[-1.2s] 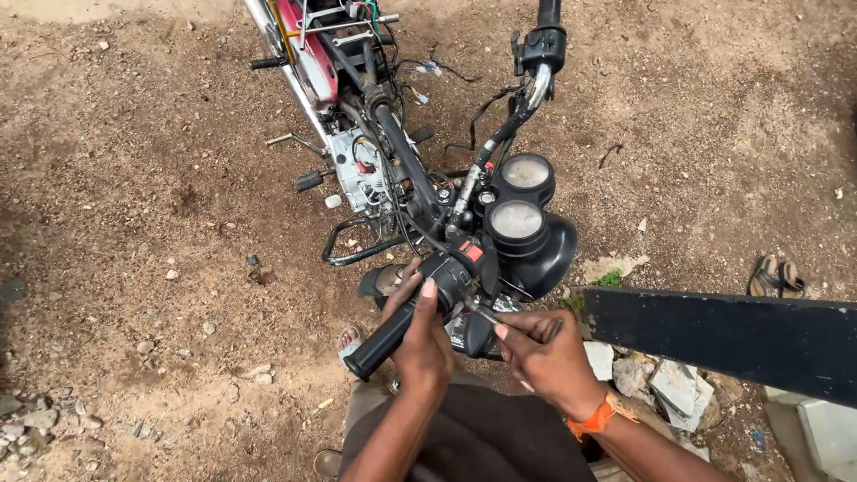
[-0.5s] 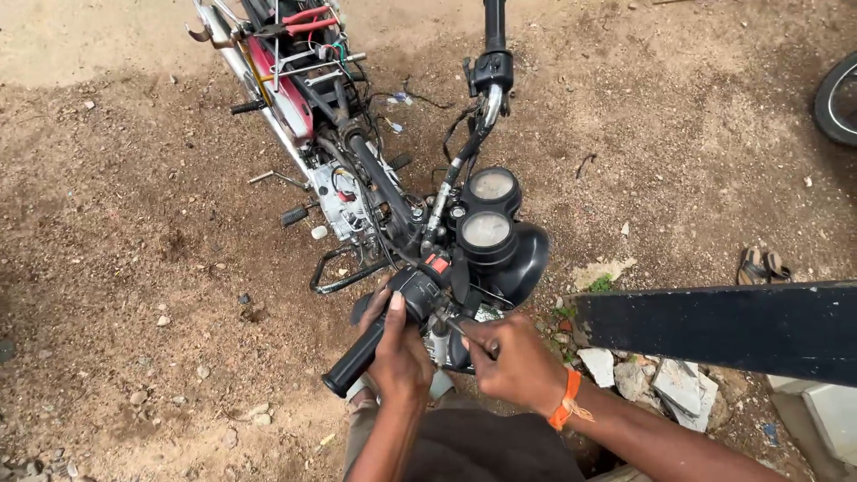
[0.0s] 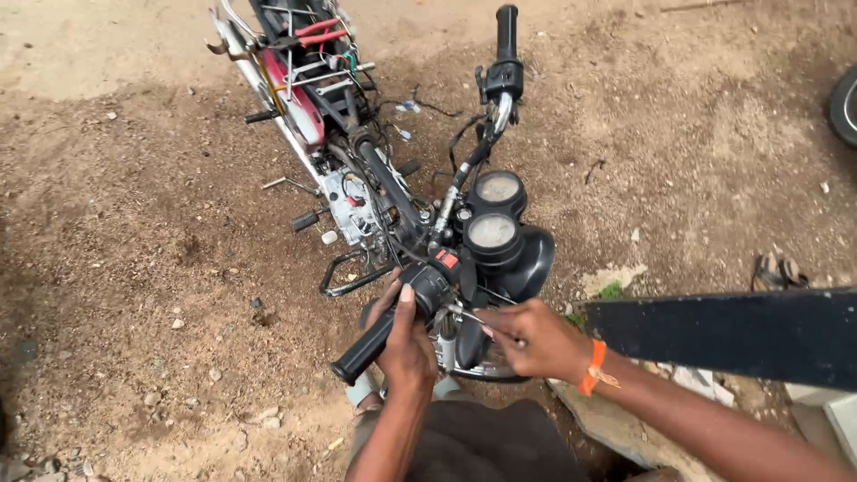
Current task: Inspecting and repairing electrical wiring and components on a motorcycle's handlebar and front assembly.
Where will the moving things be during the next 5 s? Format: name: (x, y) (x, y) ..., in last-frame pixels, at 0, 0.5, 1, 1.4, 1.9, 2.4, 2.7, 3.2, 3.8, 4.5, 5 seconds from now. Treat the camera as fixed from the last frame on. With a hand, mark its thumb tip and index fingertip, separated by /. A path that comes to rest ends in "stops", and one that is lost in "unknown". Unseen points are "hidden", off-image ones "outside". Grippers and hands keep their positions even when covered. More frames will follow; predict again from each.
metal T-handle socket wrench: (486, 324) (491, 316) (487, 325) (481, 325) (475, 326) (479, 333) (497, 324) (487, 327) (475, 333) (465, 346) (474, 332)
right hand: (495, 340)/(476, 314) (498, 313)/(475, 310) (498, 326)/(470, 323) (488, 322)/(470, 321) (480, 326)/(467, 323) (481, 341)/(471, 315) (501, 319)/(496, 320) (490, 325)/(464, 321) (470, 329)/(455, 324) (458, 349)/(451, 332) (483, 327)/(466, 320)

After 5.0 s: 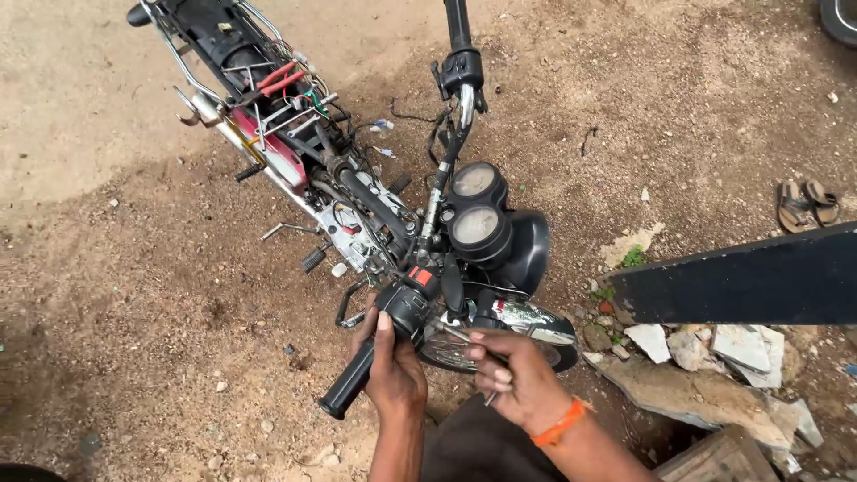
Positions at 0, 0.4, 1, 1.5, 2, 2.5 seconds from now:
metal T-handle socket wrench: (473, 343) (469, 337) (447, 346) (440, 352) (433, 360) (437, 345)
left hand: (377, 320)/(372, 309) (375, 323)/(373, 312) (370, 323)/(366, 311) (363, 320)/(360, 309) (357, 322)/(355, 314) (350, 322)/(350, 305)
right hand: (480, 336)/(462, 332) (468, 336)/(451, 334) (442, 356)/(432, 345) (432, 357)/(421, 344) (429, 365)/(421, 347) (446, 366)/(425, 341)

